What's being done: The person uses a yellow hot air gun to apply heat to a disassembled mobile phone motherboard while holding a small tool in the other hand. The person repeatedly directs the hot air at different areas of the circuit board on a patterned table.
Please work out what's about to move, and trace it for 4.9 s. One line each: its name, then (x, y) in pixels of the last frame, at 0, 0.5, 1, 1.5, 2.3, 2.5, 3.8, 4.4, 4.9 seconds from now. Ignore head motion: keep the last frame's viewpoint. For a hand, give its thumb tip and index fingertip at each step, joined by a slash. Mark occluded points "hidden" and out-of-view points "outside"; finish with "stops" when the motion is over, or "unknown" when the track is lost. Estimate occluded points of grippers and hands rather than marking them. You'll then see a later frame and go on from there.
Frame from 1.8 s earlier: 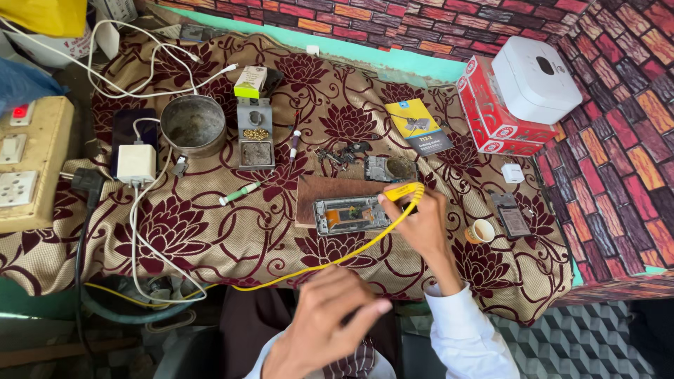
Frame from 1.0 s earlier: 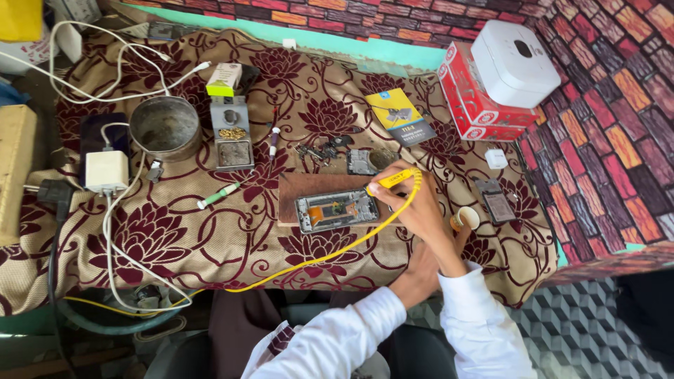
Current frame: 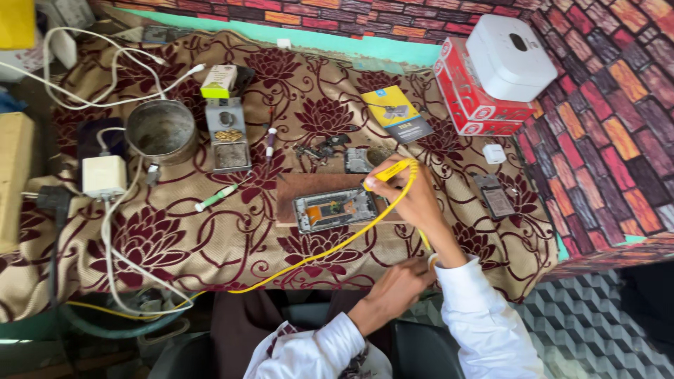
yellow soldering iron: (386, 174) (387, 175) (387, 178) (386, 176) (386, 177) (386, 177) (394, 180) (396, 182) (402, 185)
paper cup of tea: (433, 263) (324, 315) (86, 353) (136, 307) hidden hidden hidden hidden hidden
green and white screwdriver: (218, 197) (218, 197) (218, 197) (218, 197) (218, 197) (218, 197) (221, 194) (257, 186) (312, 190)
left hand: (417, 289)/(435, 272) (308, 342)/(314, 331) (86, 373)/(77, 354) (136, 319)/(137, 307) (148, 294)/(141, 283) (147, 284)/(136, 272) (216, 209)/(210, 188) (249, 192)/(250, 182) (313, 186)/(314, 179)
right hand: (369, 182)/(372, 179) (367, 184)/(370, 181) (368, 188)/(370, 184) (366, 186)/(368, 183) (367, 188)/(370, 182) (367, 187)/(370, 183) (375, 189)/(378, 186) (377, 189)/(381, 187) (381, 191)/(386, 191)

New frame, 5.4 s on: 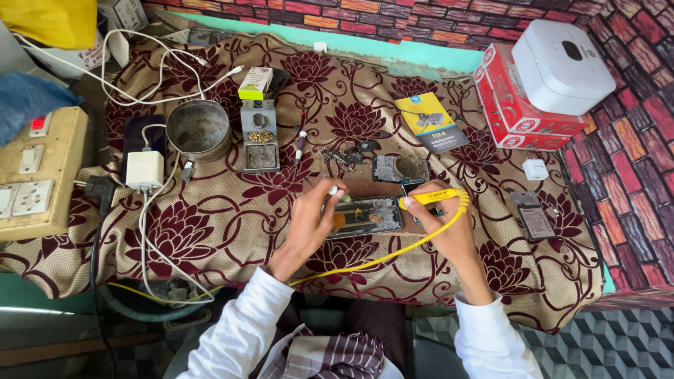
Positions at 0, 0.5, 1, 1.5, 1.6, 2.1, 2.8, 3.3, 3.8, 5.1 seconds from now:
yellow soldering iron: (429, 197) (426, 199) (426, 197) (424, 194) (425, 197) (429, 209) (434, 229) (427, 225) (427, 236) (430, 236)
green and white screwdriver: (341, 195) (347, 197) (346, 193) (353, 191) (350, 186) (357, 189) (344, 189) (338, 205) (332, 197) (330, 194)
left hand: (340, 195)/(343, 188) (349, 201)/(352, 192) (352, 197)/(354, 187) (354, 197)/(356, 181) (357, 190)/(355, 176) (361, 195)/(362, 184) (348, 192)/(348, 186) (346, 208)/(344, 203) (342, 202)/(341, 183) (336, 194)/(342, 188)
right hand: (406, 201)/(411, 201) (403, 202)/(409, 201) (407, 197)/(411, 202) (402, 196)/(407, 199) (403, 199)/(407, 201) (406, 207)/(409, 210) (413, 226)/(416, 223) (407, 221)/(409, 214) (407, 231)/(410, 225) (410, 227)/(412, 229)

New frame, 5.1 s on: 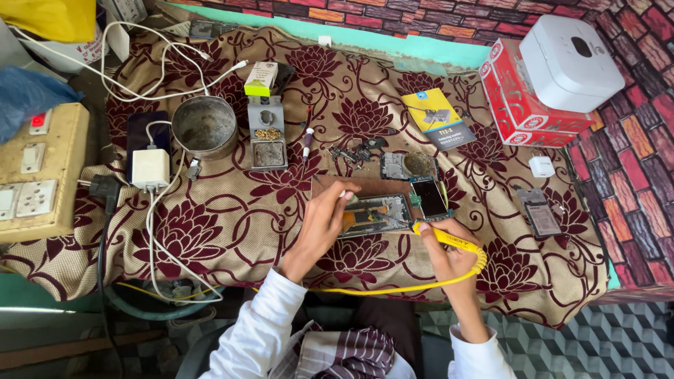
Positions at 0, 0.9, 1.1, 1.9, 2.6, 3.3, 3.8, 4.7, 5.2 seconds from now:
green and white screwdriver: (344, 195) (353, 199) (353, 199) (355, 196) (357, 193) stops
left hand: (349, 195)/(356, 188) (357, 201)/(360, 196) (359, 200)/(361, 195) (362, 199)/(352, 196) stops

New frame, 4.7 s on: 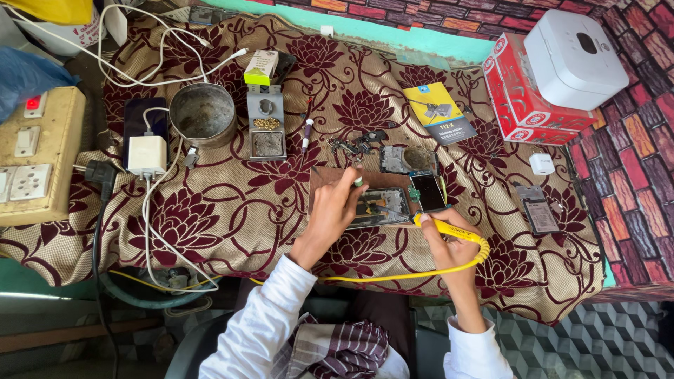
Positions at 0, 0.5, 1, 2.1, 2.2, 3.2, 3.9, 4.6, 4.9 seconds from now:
yellow soldering iron: (444, 227) (444, 227) (445, 228) (447, 228) (447, 228) (447, 230) (439, 229) (445, 238) (444, 242)
right hand: (424, 219)/(425, 222) (424, 218)/(424, 222) (425, 219)/(425, 224) (428, 219)/(427, 224) (428, 219)/(427, 224) (428, 225)/(431, 225) (430, 222)/(428, 228) (436, 232)/(436, 241) (435, 234)/(435, 245)

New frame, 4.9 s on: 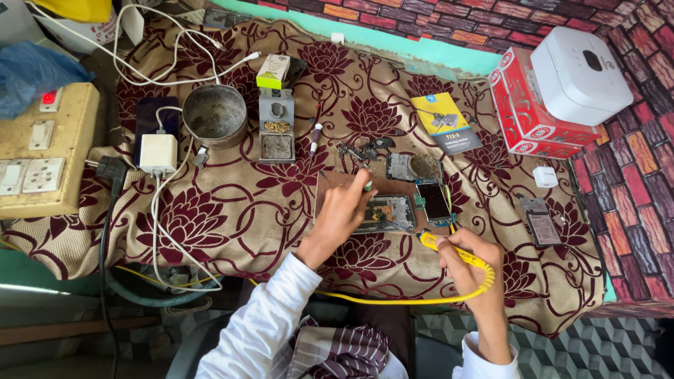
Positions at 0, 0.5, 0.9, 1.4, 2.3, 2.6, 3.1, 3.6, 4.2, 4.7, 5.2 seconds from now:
green and white screwdriver: (368, 186) (367, 186) (369, 188) (367, 190) (357, 198) (351, 196) (348, 197) (351, 196) (357, 195) stops
left hand: (371, 192)/(366, 181) (371, 193)/(366, 181) (371, 195)/(368, 183) (367, 195)/(364, 186) (363, 201)/(355, 197) (358, 199)/(350, 195) (353, 200)/(345, 197) (355, 201)/(349, 195) (356, 202)/(352, 191) (354, 204)/(354, 192) (354, 203)/(355, 182)

